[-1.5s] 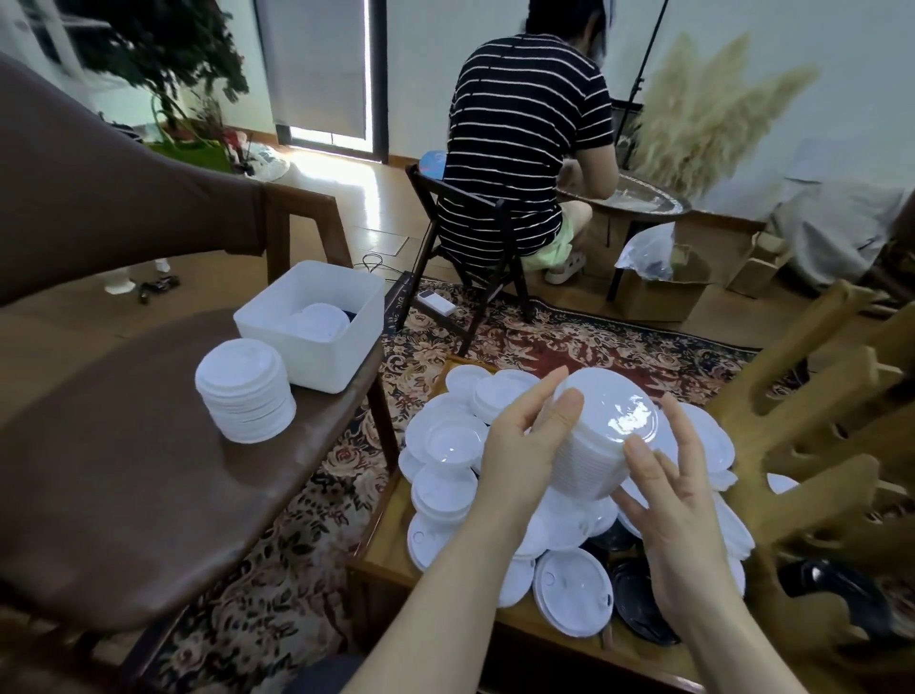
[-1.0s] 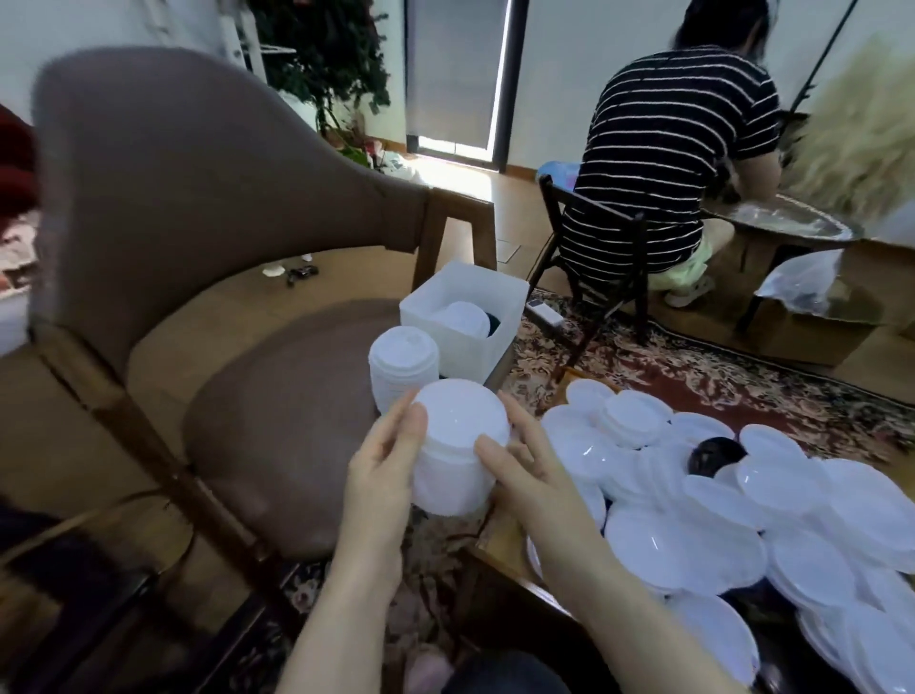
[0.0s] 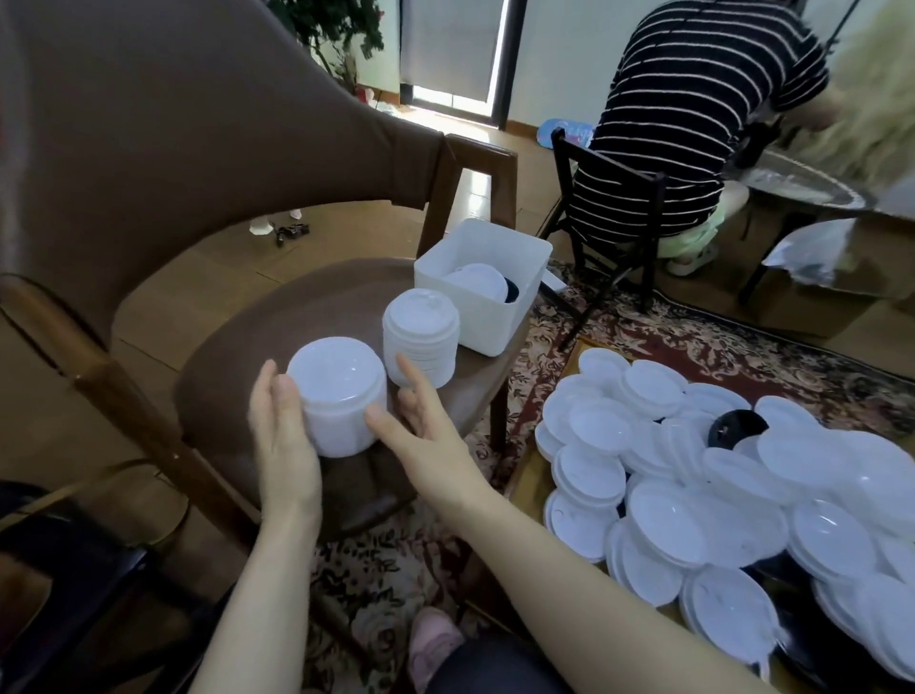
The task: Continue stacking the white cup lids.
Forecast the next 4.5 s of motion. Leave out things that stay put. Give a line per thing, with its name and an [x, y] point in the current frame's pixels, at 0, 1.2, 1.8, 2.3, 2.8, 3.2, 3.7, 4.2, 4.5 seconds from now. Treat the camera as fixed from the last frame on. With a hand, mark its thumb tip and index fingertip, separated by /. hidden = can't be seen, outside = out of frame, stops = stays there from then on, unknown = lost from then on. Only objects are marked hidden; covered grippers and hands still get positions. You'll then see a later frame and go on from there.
tall stack of white cup lids: [337, 393] [520, 471] stops
stack of white cup lids: [668, 518] [668, 518] [681, 523] [766, 528] [669, 452] [645, 444] [700, 477] [723, 502] [747, 522]
nested white cup lids: hidden hidden hidden [690, 542] [690, 542] [679, 527] [833, 511] [800, 538] [833, 565]
left hand: [277, 378]/[265, 360] [638, 483]/[641, 446] [645, 513]/[652, 466] [723, 508]/[719, 479] [670, 443]/[665, 434] [647, 438]/[638, 430] [703, 465]/[695, 454] [739, 487]/[732, 474] [744, 498]/[742, 490]
right hand: [370, 416]/[398, 359] [681, 549]/[687, 551] [696, 540]/[714, 544] [843, 554]/[795, 531] [770, 595]/[781, 542] [678, 581]/[675, 556] [875, 537]/[844, 513] [792, 553]/[815, 494] [798, 599]/[804, 486]

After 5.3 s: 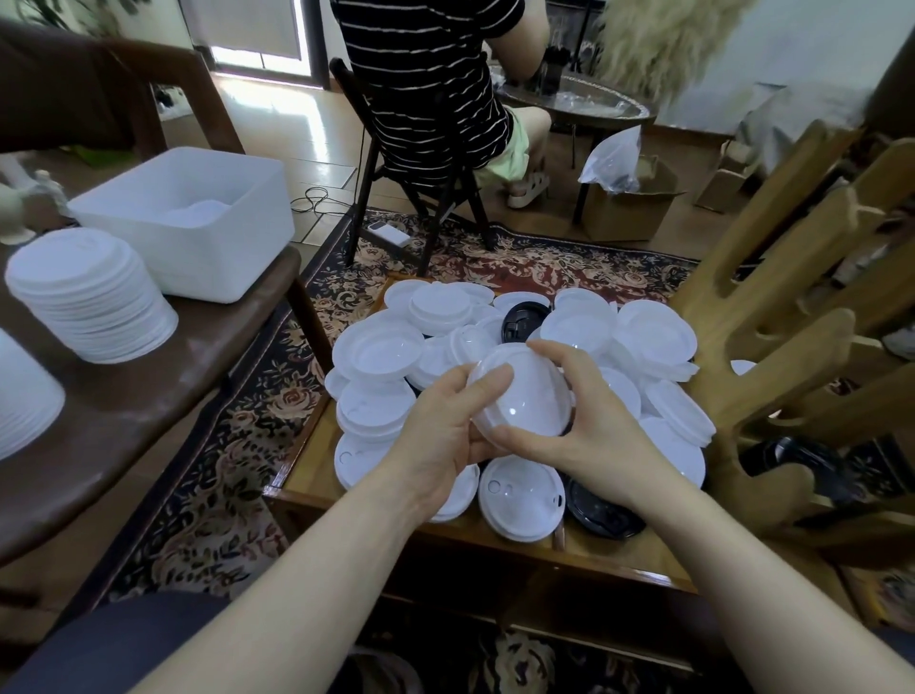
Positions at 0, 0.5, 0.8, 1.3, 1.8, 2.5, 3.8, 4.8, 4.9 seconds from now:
stack of white cup lids: [515, 395] [514, 406] [531, 439] [487, 407] [456, 401] [488, 405] [521, 405] [457, 375] [449, 372]
nested white cup lids: [525, 361] [525, 361] [525, 361] [525, 361] [519, 345] [512, 363] [527, 398] hidden hidden
left hand: [511, 368]/[523, 368] [499, 383]/[511, 388] [534, 433]/[531, 406] [477, 389]/[465, 354] [437, 374]/[432, 349] [475, 354]/[470, 342] [513, 382]/[509, 350] [435, 348]/[426, 327] [427, 346]/[417, 326]
right hand: [495, 431]/[522, 339] [486, 451]/[523, 357] [525, 486]/[544, 383] [581, 392]/[581, 355] [546, 356]/[542, 359] [545, 391]/[533, 400] [482, 433]/[537, 362] [524, 510]/[520, 420] [527, 514]/[517, 429]

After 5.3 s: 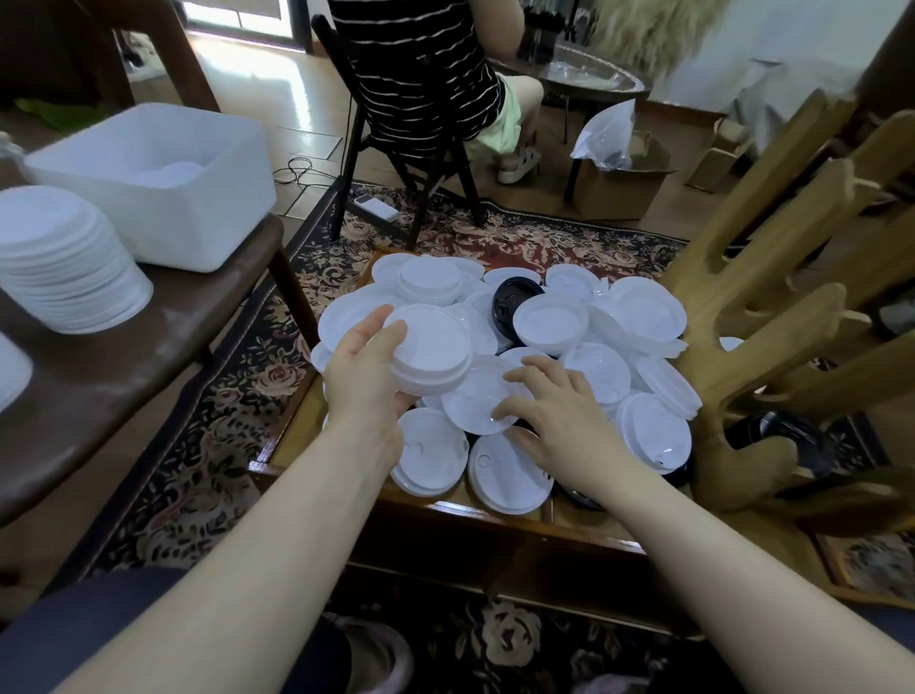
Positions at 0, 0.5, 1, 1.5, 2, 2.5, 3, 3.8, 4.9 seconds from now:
stack of white cup lids: [427, 349] [438, 347] [482, 373] [495, 396] [508, 379] [515, 375] [502, 372] [450, 353] [496, 386]
white cup lid: [482, 395] [552, 319] [519, 326] [537, 364] [544, 350] [531, 360] hidden hidden hidden
nested white cup lids: [509, 472] [509, 472] [509, 472] [509, 472] [509, 472] [509, 472] [509, 472] [507, 468] [535, 386]
left hand: [399, 321]/[387, 302] [410, 317]/[400, 300] [474, 330]/[458, 311] [491, 355]/[488, 330] [493, 326]/[515, 328] [505, 354]/[498, 311] [485, 351]/[488, 309] [432, 328]/[423, 293] [510, 358]/[510, 327]
right hand: [513, 443]/[503, 425] [586, 320]/[584, 322] [527, 385]/[515, 388] [517, 432]/[513, 324] [499, 388]/[542, 318] [478, 397]/[539, 332] [505, 420]/[529, 322] [510, 506]/[483, 411] [536, 352]/[552, 348]

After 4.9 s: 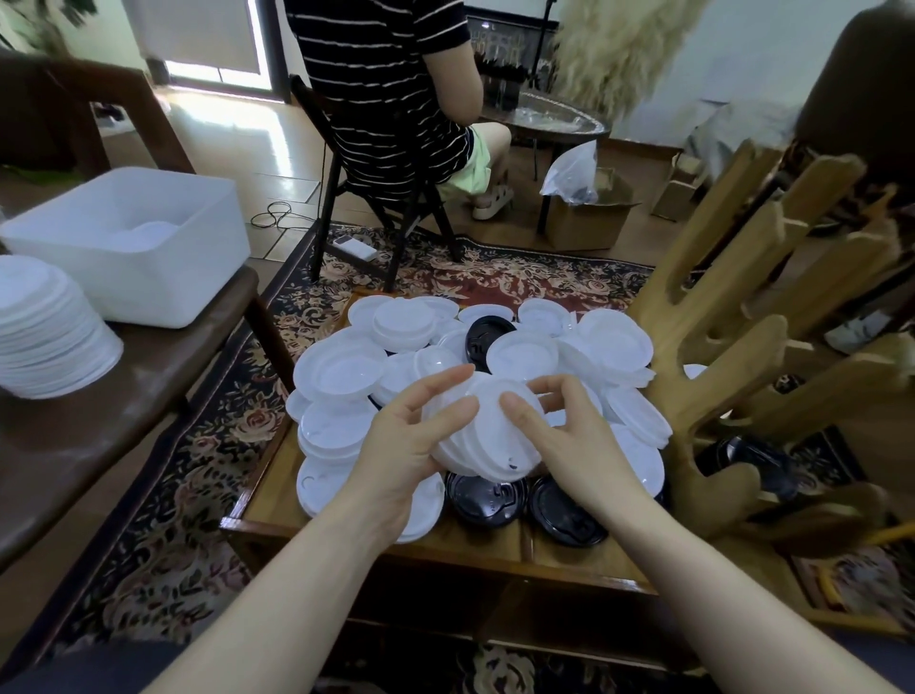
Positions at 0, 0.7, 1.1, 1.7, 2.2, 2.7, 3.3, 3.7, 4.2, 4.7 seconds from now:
stack of white cup lids: [466, 429] [468, 425] [481, 426] [485, 427] [482, 432] [493, 453] [460, 431] [460, 436] [471, 457] [491, 449]
nested white cup lids: [503, 428] [498, 401] [507, 412] [494, 423] hidden hidden hidden hidden hidden hidden
nested white cup lids: [573, 405] [573, 405] [573, 405] [573, 405] [573, 405] [573, 405] [568, 411] [578, 394] [499, 440] [501, 443]
left hand: [478, 402]/[477, 371] [476, 401]/[459, 354] [480, 407]/[472, 361] [478, 397]/[473, 363] [463, 398]/[465, 369] [490, 434]/[492, 389] [450, 408]/[443, 373] [451, 407]/[446, 376] [464, 395]/[478, 394] [483, 424]/[486, 381]
right hand: [503, 394]/[521, 387] [516, 402]/[524, 394] [490, 461]/[500, 359] [481, 463]/[491, 365] [467, 471]/[486, 376] [498, 501]/[497, 394] [552, 429]/[574, 369] [561, 416]/[582, 349] [519, 489]/[492, 389] [492, 485]/[478, 388]

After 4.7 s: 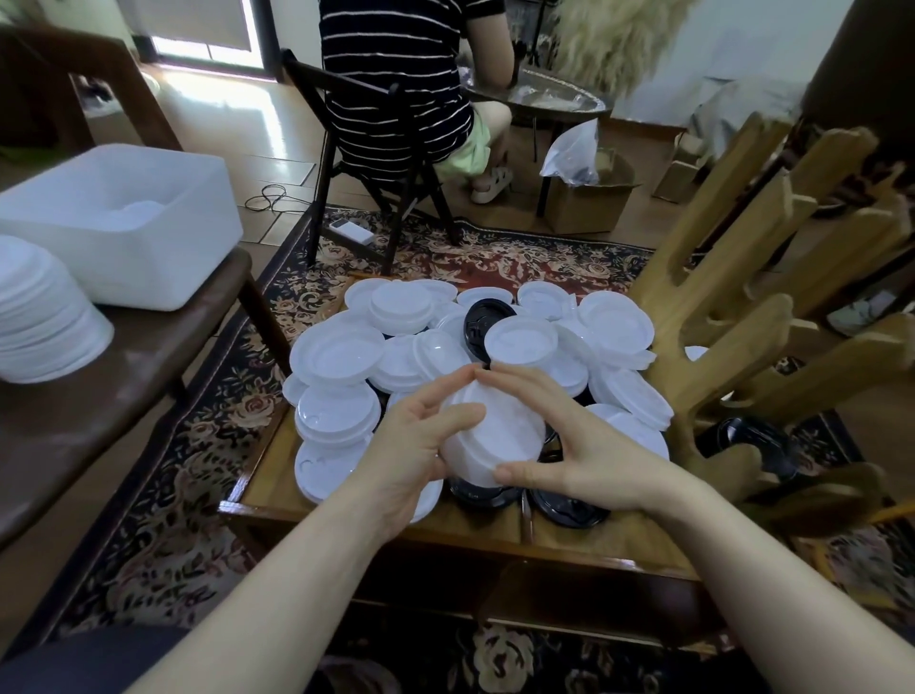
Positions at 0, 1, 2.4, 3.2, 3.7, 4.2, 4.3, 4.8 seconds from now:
stack of white cup lids: [490, 432] [502, 444] [491, 422] [479, 424] [473, 416] [477, 431] [484, 433] [496, 428]
nested white cup lids: [633, 436] [634, 450] [504, 414] hidden hidden hidden hidden hidden
nested white cup lids: [591, 446] [591, 446] hidden [586, 453] [584, 418] [510, 412] [511, 415] [505, 420]
left hand: [482, 407]/[485, 363] [489, 414]/[497, 381] [487, 389]/[479, 351] [467, 394]/[466, 358] [458, 387]/[455, 352] [460, 380]/[474, 356] [461, 378]/[481, 358] [485, 405]/[487, 364]
right hand: [491, 468]/[477, 370] [625, 473]/[603, 396] [469, 444]/[492, 352] [580, 486]/[569, 398] [566, 448]/[571, 362] [502, 455]/[503, 360] [497, 458]/[497, 363] [484, 472]/[489, 365]

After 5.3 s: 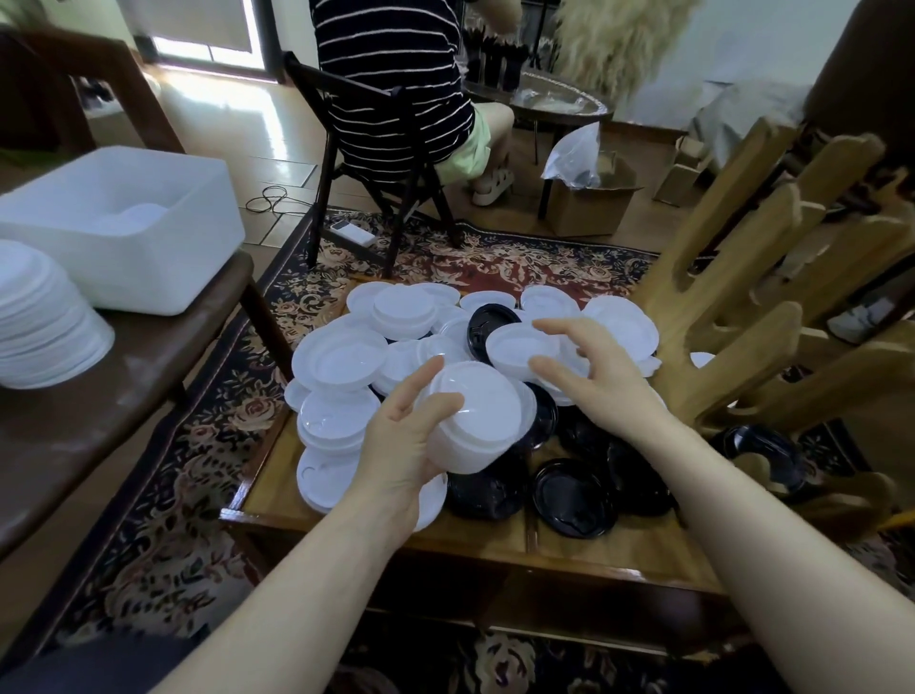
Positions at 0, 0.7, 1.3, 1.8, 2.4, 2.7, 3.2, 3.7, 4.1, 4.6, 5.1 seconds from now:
stack of white cup lids: [472, 416] [454, 414] [458, 418] [463, 422] [478, 436] [487, 422] [484, 412] [485, 414] [487, 414] [485, 418] [473, 417]
nested white cup lids: [520, 349] [519, 355] [534, 325] [494, 375] [509, 411] [507, 404] [501, 398] [500, 403] [501, 405] [498, 408] [483, 408]
left hand: [462, 391]/[450, 348] [445, 386]/[433, 354] [452, 389]/[438, 355] [461, 376]/[443, 349] [470, 384]/[472, 363] [457, 379]/[467, 358] [446, 380]/[462, 349] [450, 385]/[473, 353] [457, 387]/[480, 354] [450, 385]/[474, 350] [476, 392]/[461, 349]
right hand: [533, 358]/[530, 326] [538, 334]/[538, 340] [576, 315]/[567, 317] [517, 419]/[521, 351] [518, 461]/[492, 372] [495, 434]/[506, 357] [486, 422]/[502, 346] [479, 430]/[499, 359] [477, 426]/[503, 364] [476, 444]/[495, 363] [463, 457]/[479, 354]

